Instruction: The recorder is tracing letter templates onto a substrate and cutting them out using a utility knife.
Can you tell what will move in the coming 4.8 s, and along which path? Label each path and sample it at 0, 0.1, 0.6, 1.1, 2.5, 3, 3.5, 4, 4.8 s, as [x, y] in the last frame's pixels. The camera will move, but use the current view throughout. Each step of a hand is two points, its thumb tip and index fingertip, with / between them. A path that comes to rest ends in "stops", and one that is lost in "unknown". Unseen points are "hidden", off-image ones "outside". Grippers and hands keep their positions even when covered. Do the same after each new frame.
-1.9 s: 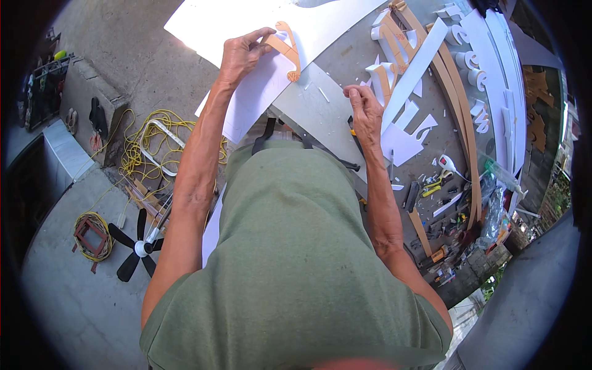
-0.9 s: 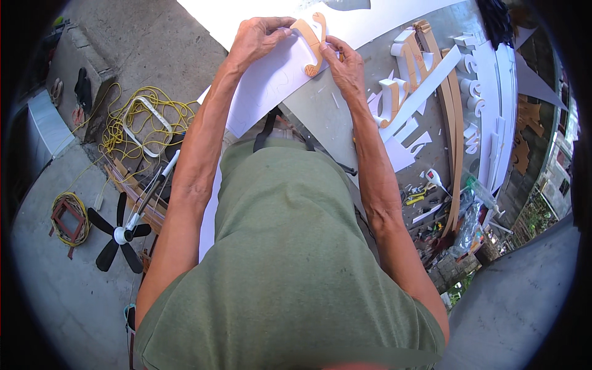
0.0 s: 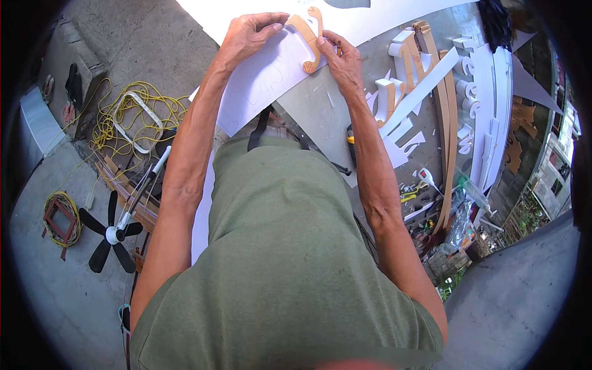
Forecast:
tan-faced white letter template: [309, 38] [309, 38] [309, 38] [305, 26] [306, 27] [308, 32] stops
yellow pencil: [339, 50] [339, 50] [340, 51] [341, 49] [349, 6] [299, 10] [288, 20] [302, 12] [314, 14]
left hand: [280, 27]/[286, 17] [282, 28]/[285, 16] [292, 57]/[301, 34] [305, 65]/[314, 40] [302, 58]/[312, 40] [309, 63]/[315, 46] stops
right hand: [318, 40]/[321, 33] [318, 40]/[321, 33] [316, 40]/[321, 33] [319, 40]/[321, 35] [355, 6]/[349, 5] [300, 1]/[301, 2] [288, 11]/[291, 10] [305, 5]/[306, 4] [327, 17]/[326, 8]

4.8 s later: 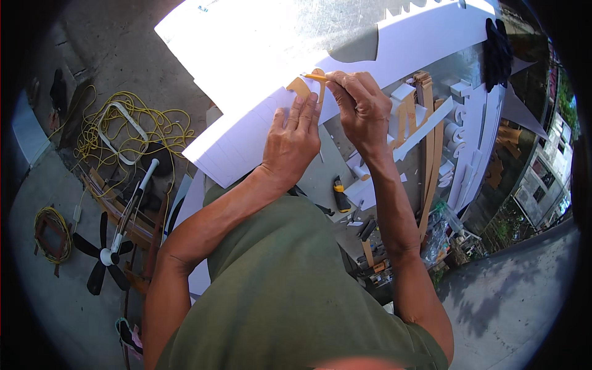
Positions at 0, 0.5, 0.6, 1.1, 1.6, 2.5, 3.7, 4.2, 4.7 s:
tan-faced white letter template: [307, 90] [302, 93] [302, 92] [299, 96] [297, 98] [297, 97] [304, 96] [306, 93] [307, 92]
yellow pencil: [317, 78] [317, 91] [318, 90] [317, 91] hidden hidden [322, 95] [318, 91] [319, 88]
left hand: [303, 125]/[315, 105] [301, 127]/[310, 110] [302, 128]/[310, 111] [301, 130]/[306, 116] [298, 131]/[306, 116] [298, 131]/[304, 119] [304, 131]/[306, 119] [306, 131]/[312, 114] [309, 132]/[312, 116]
right hand: [331, 83]/[332, 72] [335, 101]/[322, 79] [335, 99]/[324, 77] [326, 94]/[324, 83] [317, 88]/[312, 75] [306, 81]/[303, 67] [333, 110]/[335, 97] [327, 118]/[320, 99] [324, 115]/[317, 96]

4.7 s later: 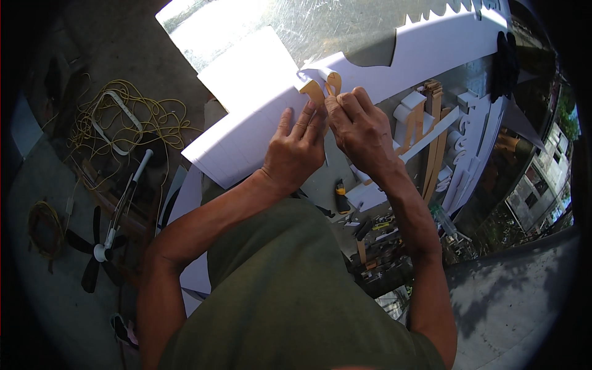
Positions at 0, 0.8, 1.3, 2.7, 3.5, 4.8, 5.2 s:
tan-faced white letter template: [317, 92] [316, 91] [313, 94] [304, 93] [316, 93] [320, 93] [322, 93]
yellow pencil: [332, 91] hidden hidden hidden [326, 88] [354, 62] [323, 53]
right hand: [336, 119]/[330, 99] [336, 112]/[326, 93] [330, 95]/[328, 85] [322, 100]/[323, 86] [332, 116]/[331, 96] [364, 68]/[367, 60] [328, 38]/[329, 36]

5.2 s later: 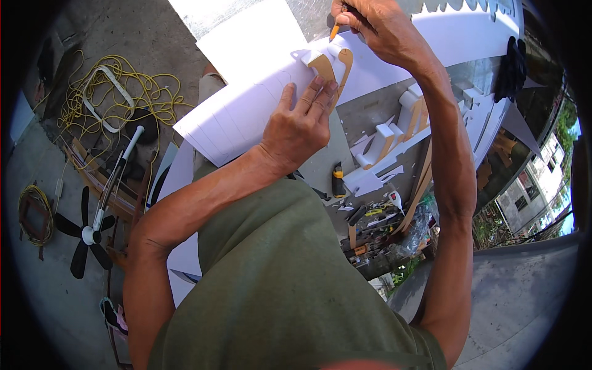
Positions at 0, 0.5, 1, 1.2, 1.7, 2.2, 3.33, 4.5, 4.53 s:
tan-faced white letter template: [328, 71] [328, 71] [328, 71] [327, 71] [322, 75] [313, 71] [314, 67] [312, 95] [311, 91]
yellow pencil: [336, 29] [326, 43] [335, 29] [344, 29] [359, 45] [348, 69] [318, 117] hidden hidden
right hand: [343, 14]/[344, 12] [326, 34]/[326, 29] [337, 17]/[345, 18] [354, 19]/[356, 23] [371, 46]/[369, 43] [349, 78]/[358, 75] [313, 129]/[326, 124] [345, 124]/[350, 117] [350, 125]/[356, 117]

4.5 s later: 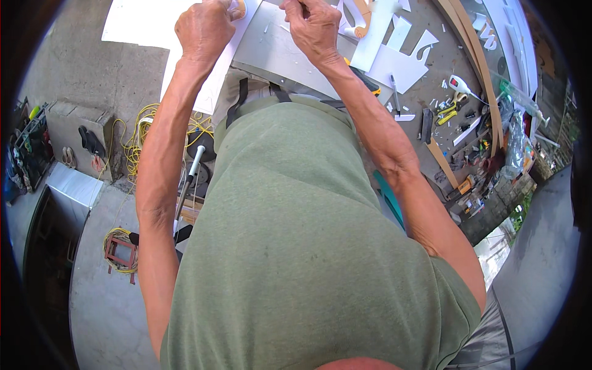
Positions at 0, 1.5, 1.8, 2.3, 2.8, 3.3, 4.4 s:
tan-faced white letter template: [236, 9] outside outside outside outside outside outside
yellow pencil: hidden outside outside [237, 9] [218, 40] [233, 13] [207, 5]
left hand: [227, 14]/[232, 7] outside outside outside outside outside outside
right hand: [286, 2]/outside [247, 5]/outside outside outside [217, 47]/[226, 42] [221, 24]/[223, 20] [204, 16]/[207, 13]

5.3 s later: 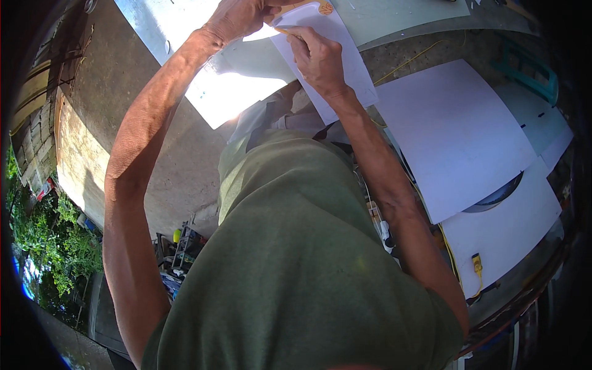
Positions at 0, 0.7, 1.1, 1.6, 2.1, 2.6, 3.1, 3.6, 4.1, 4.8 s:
tan-faced white letter template: [302, 5] [305, 7] [322, 6] [308, 1] [308, 4] stops
yellow pencil: [284, 31] [308, 33] [313, 24] hidden hidden hidden [306, 18] hidden hidden hidden
left hand: [281, 15]/outside [270, 9]/outside [279, 7]/outside [277, 10]/outside [271, 12]/outside [272, 14]/[301, 1] [273, 12]/outside [274, 15]/[303, 2] [267, 16]/[301, 2] [268, 17]/[301, 1]
right hand: [290, 37]/[291, 33] [314, 44]/[315, 38] [322, 34]/[321, 32] [308, 25]/[310, 24] [296, 22]/[299, 15] [294, 27]/[294, 20] [310, 41]/[306, 31] [294, 28]/[294, 21] [297, 26]/[297, 19] [294, 35]/[297, 24]

